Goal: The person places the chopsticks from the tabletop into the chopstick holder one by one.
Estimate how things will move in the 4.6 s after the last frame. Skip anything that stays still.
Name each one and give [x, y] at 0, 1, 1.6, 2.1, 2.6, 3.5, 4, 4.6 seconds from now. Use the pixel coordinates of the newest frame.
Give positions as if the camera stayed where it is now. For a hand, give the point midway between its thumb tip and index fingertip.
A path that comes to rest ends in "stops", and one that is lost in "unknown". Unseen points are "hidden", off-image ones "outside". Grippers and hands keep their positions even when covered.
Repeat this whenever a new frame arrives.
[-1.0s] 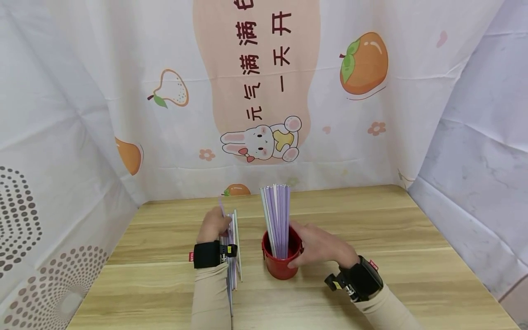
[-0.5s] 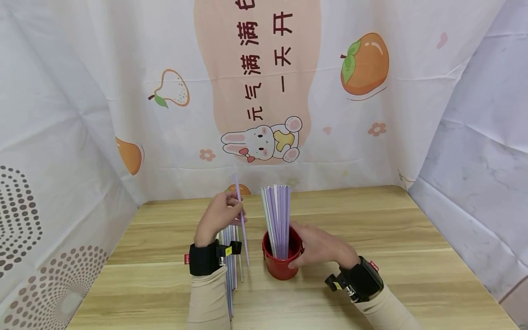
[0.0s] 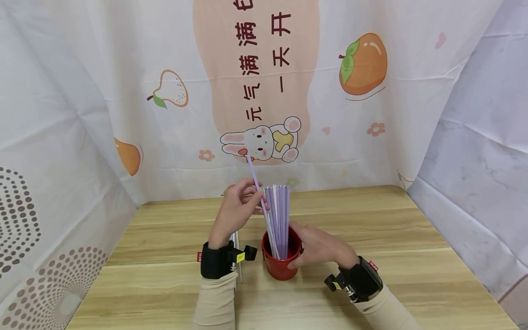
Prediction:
purple straw-like chopstick: [262, 202] [285, 222] [288, 224] stops
left hand: [268, 191] [291, 219] [295, 227] [268, 215] [230, 217] [211, 242] [211, 244] [209, 236]

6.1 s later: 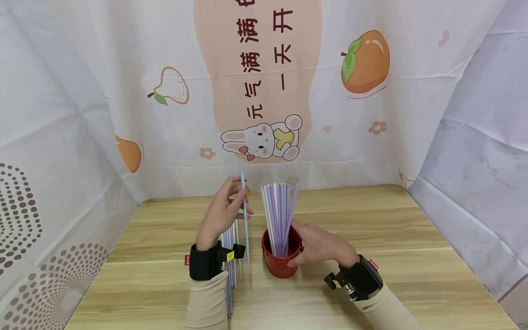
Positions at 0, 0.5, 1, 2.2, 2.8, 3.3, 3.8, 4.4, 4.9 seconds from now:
light blue straw-like chopstick: [246, 223] [247, 205] [261, 214] [267, 223] stops
pale mint straw-like chopstick: [214, 265] [214, 265] [214, 265] [214, 265] [214, 265] [214, 265] [214, 262] [213, 247] [226, 237]
left hand: [251, 187] [240, 170] [263, 189] [266, 212] [221, 225] [216, 239] [216, 242] [215, 223] [227, 212]

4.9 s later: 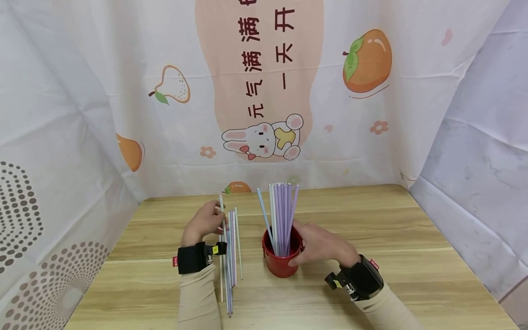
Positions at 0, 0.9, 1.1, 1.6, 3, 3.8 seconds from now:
pale mint straw-like chopstick: [226, 237] [238, 224] [240, 216] [248, 205] [273, 221] [270, 223]
left hand: [228, 211] [240, 191] [243, 187] [242, 176] [276, 216] [235, 217]

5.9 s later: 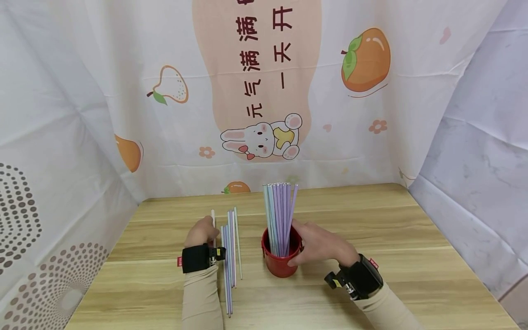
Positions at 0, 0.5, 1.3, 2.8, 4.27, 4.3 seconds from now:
pinkish white straw-like chopstick: [215, 247] [217, 242] [237, 226] [268, 217] [271, 222] [271, 222]
left hand: [217, 233] [222, 224] [240, 201] [274, 207] [264, 216] [262, 216]

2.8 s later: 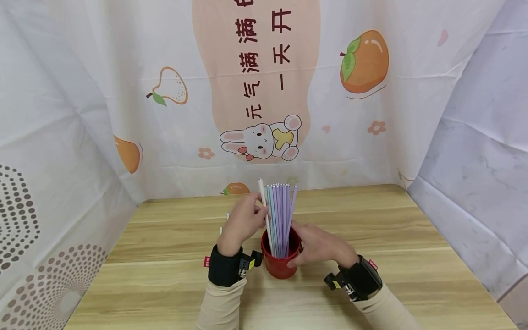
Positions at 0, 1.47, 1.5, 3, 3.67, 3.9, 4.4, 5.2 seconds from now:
light green straw-like chopstick: [224, 270] [224, 270] [224, 270] [224, 270] [222, 268] [218, 260] [213, 242] [223, 222]
left hand: [274, 208] [263, 217] [261, 217] [221, 241] [223, 245] [219, 237] [213, 210] [224, 190]

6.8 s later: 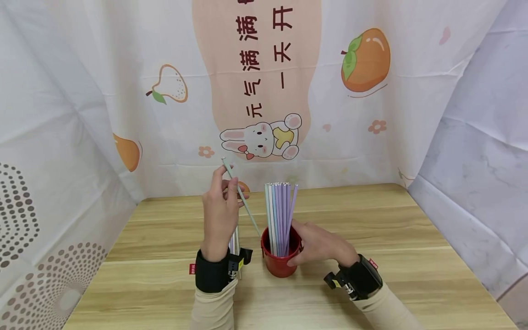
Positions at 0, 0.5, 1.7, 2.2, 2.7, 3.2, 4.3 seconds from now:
light green straw-like chopstick: [242, 198] [253, 206] [265, 223] stops
purple straw-like chopstick: [227, 271] [227, 271] [227, 271] [227, 271] [227, 271] [225, 269] [219, 244]
left hand: [237, 172] [252, 177] [270, 212] [246, 221] [223, 240] [223, 241] [219, 218]

